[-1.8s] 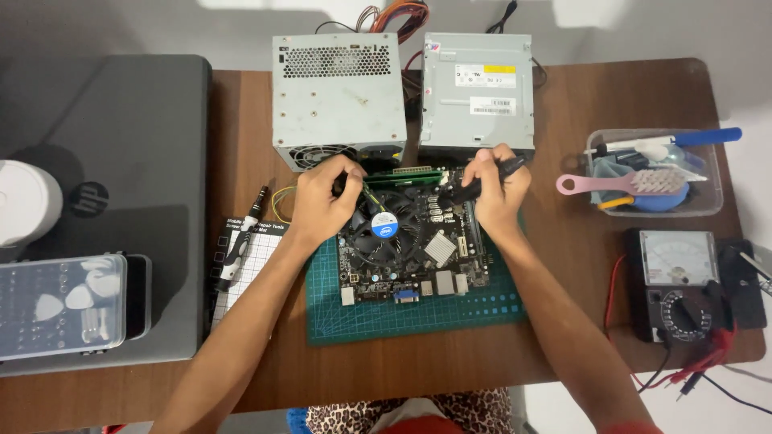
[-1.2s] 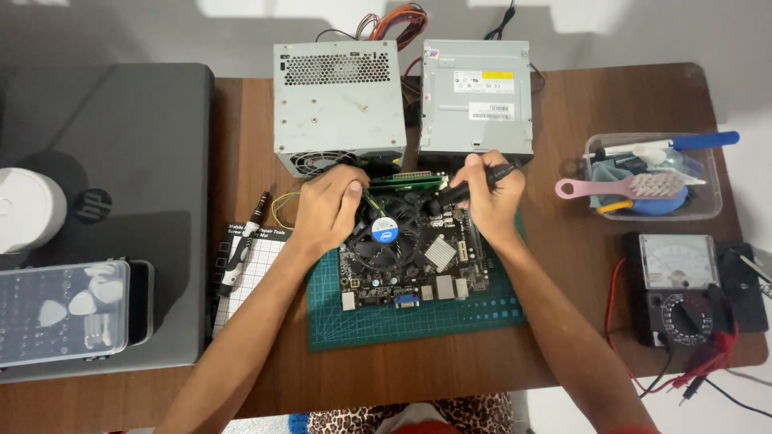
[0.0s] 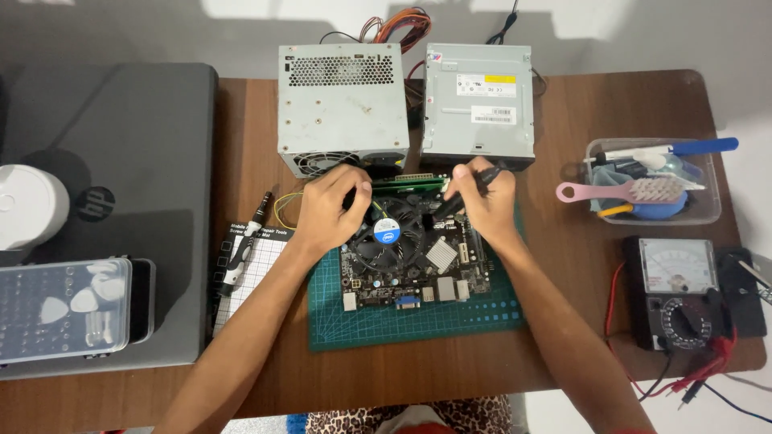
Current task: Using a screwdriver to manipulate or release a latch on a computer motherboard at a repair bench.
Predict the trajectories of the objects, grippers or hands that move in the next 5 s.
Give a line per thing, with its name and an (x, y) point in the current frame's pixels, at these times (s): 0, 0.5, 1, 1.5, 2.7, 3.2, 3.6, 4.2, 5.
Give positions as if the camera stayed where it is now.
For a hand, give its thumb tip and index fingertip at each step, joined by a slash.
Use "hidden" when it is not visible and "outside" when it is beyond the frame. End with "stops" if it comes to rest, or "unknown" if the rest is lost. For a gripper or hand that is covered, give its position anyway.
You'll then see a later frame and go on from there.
black pen-shaped cleaning brush: (464, 195) (460, 193) (453, 205) (448, 210) (482, 195) (477, 195) (487, 191) (487, 192) (477, 191)
right hand: (456, 165)/(449, 194) (447, 170)/(445, 191) (429, 191)/(438, 204) (424, 204)/(435, 214) (475, 163)/(471, 204) (450, 177)/(465, 217) (475, 161)/(472, 194) (480, 161)/(470, 195) (448, 172)/(452, 186)

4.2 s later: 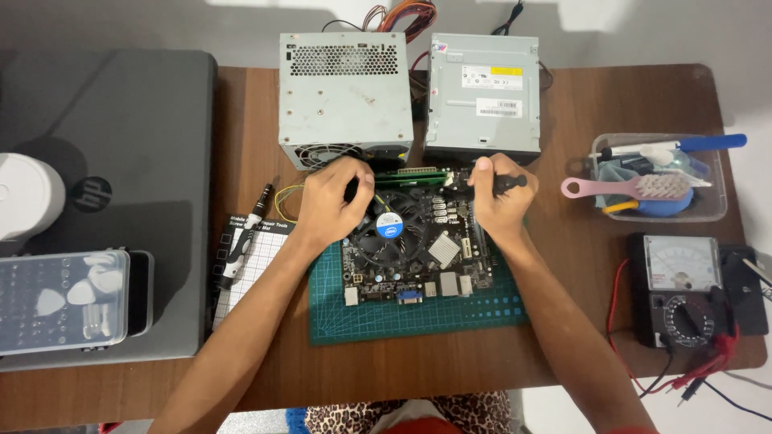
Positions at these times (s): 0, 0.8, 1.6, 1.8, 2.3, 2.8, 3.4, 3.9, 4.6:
black pen-shaped cleaning brush: (492, 187) (482, 185) (469, 184) (466, 186) (459, 166) (446, 166) (446, 170) (461, 161) (477, 176)
right hand: (486, 155)/(475, 189) (453, 165)/(456, 180) (471, 150)/(459, 180) (464, 155)/(457, 178) (458, 173)/(447, 155) (442, 172)/(459, 123) (441, 175)/(464, 135) (446, 169)/(458, 151) (453, 163)/(456, 178)

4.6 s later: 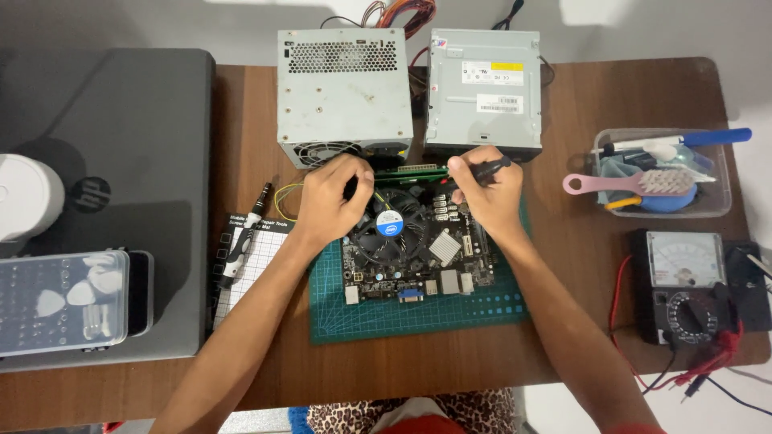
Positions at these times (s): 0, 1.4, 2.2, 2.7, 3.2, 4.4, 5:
black pen-shaped cleaning brush: (478, 172) (480, 171) (464, 186) (462, 189) (460, 197) (481, 187) (495, 179)
right hand: (454, 159)/(457, 174) (462, 158)/(460, 171) (452, 162)/(453, 179) (450, 165)/(451, 186) (445, 170)/(452, 193) (471, 149)/(470, 185) (480, 151)/(483, 189)

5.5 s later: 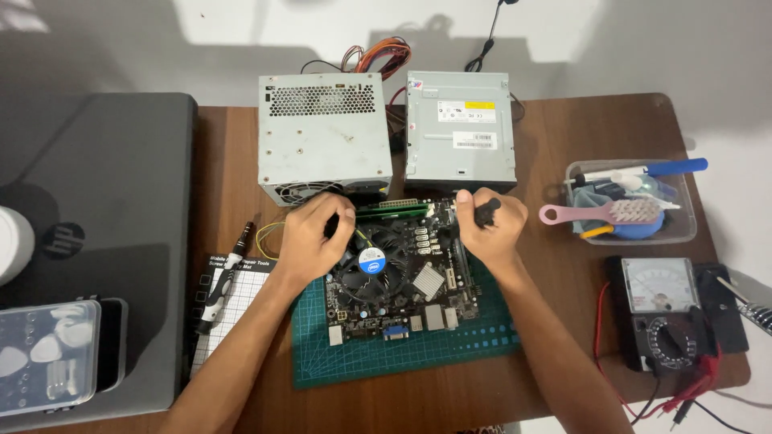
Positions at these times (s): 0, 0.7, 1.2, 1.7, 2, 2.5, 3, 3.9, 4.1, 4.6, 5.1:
black pen-shaped cleaning brush: (480, 218) (474, 215) (472, 214) (476, 218) (469, 223) (458, 211) (451, 214) (447, 231) (461, 219) (458, 223) (465, 218)
right hand: (467, 186)/(474, 227) (455, 190)/(460, 216) (452, 187)/(459, 216) (468, 187)/(468, 220) (448, 193)/(455, 232) (433, 197)/(442, 204) (428, 201)/(434, 211) (428, 202)/(431, 231) (443, 196)/(448, 227) (429, 208)/(442, 237) (442, 196)/(458, 231)

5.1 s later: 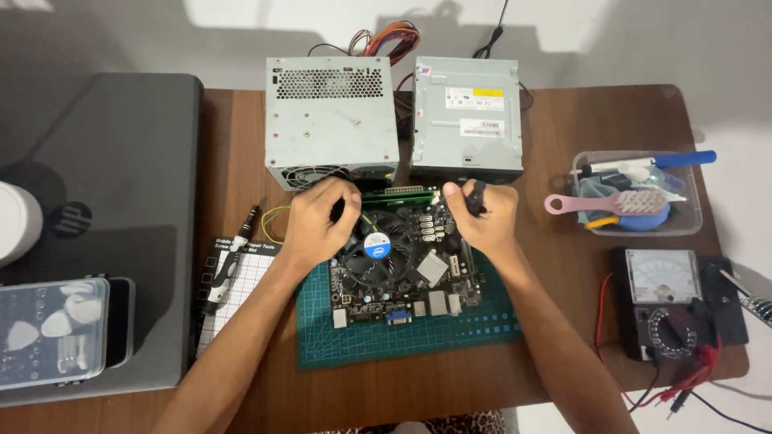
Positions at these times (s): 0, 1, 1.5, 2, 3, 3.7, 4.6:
black pen-shaped cleaning brush: (472, 205) (463, 204) (465, 196) (455, 196) (444, 220) (464, 209) (468, 208)
right hand: (449, 182)/(464, 218) (439, 189)/(453, 201) (466, 166)/(455, 189) (435, 185)/(436, 196) (428, 196)/(434, 220) (444, 182)/(452, 218) (450, 181)/(459, 212)

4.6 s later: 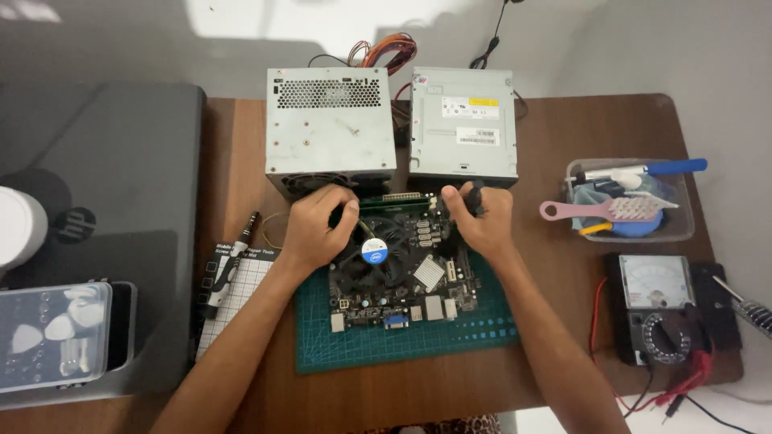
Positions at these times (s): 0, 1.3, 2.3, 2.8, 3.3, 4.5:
black pen-shaped cleaning brush: (463, 213) (475, 206) (465, 210) (472, 208) (471, 206) (474, 201)
right hand: (446, 187)/(455, 218) (460, 174)/(461, 203) (446, 188)/(456, 218) (453, 178)/(464, 213) (471, 175)/(463, 207) (468, 175)/(466, 202)

